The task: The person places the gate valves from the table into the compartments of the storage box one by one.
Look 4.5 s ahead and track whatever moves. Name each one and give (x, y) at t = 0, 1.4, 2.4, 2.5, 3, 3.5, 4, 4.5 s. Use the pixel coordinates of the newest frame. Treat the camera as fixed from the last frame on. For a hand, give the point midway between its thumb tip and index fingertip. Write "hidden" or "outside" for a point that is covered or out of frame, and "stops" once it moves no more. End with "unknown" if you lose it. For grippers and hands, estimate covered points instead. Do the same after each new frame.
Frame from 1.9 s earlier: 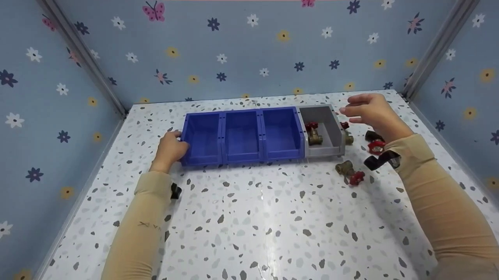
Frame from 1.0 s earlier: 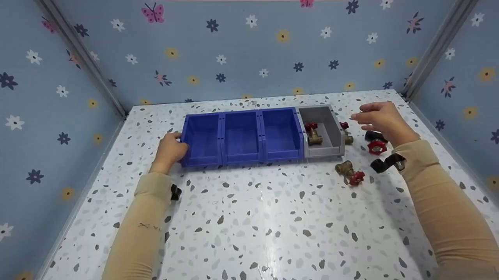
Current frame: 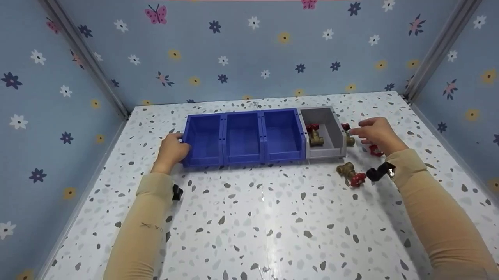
brass gate valve with red handwheel: (349, 136) (349, 136) (349, 134) (349, 134) (349, 133) (349, 129) (352, 125) (356, 120)
right hand: (348, 124) (342, 132) (339, 136) (339, 137) (339, 136) (341, 130) (344, 125) (348, 121)

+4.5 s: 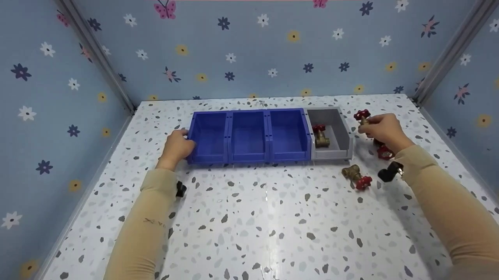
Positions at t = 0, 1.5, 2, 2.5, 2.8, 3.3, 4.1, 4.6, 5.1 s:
brass gate valve with red handwheel: (364, 122) (362, 114) (356, 115) (352, 116) (350, 115) (345, 114) (332, 113) (326, 114) (319, 113)
right hand: (355, 123) (351, 114) (346, 114) (344, 115) (342, 114) (336, 114) (324, 114) (317, 114) (310, 114)

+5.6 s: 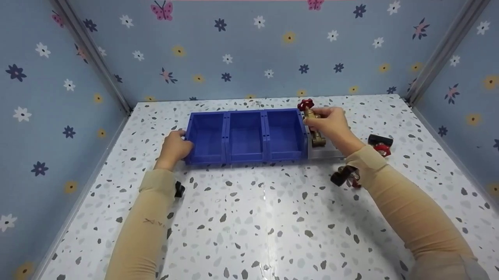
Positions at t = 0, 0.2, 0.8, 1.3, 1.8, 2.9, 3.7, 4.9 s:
brass gate valve with red handwheel: (309, 112) (306, 113) (301, 112) (296, 113) (291, 115) (282, 122) (278, 125) (276, 131)
right hand: (301, 112) (299, 112) (293, 111) (288, 113) (283, 116) (275, 121) (271, 125) (270, 130)

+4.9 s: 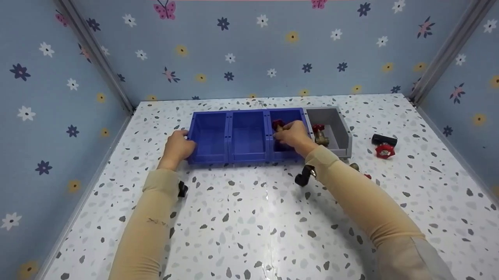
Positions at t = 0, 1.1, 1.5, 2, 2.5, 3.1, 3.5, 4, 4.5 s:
brass gate valve with red handwheel: (279, 131) (279, 135) stops
right hand: (273, 129) (272, 136) (272, 138) (273, 136) (274, 135) (271, 130) (272, 129) (276, 121) (279, 117)

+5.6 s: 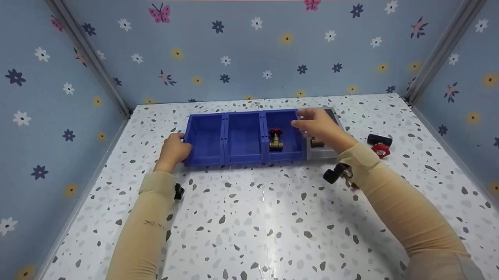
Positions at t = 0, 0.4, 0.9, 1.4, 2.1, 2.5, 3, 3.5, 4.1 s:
right hand: (289, 115) (292, 116) (299, 116) (307, 119) (319, 119) (326, 119) (332, 126) (334, 135) (336, 149)

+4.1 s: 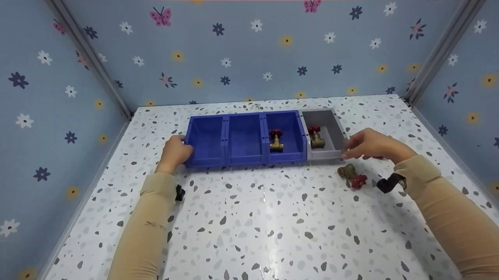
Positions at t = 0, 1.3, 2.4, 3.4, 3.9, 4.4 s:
brass gate valve with red handwheel: (352, 176) (352, 176) (353, 175) (354, 183) (352, 185) (341, 181)
right hand: (337, 150) (339, 168) (340, 168) (344, 168) (339, 171) (330, 167)

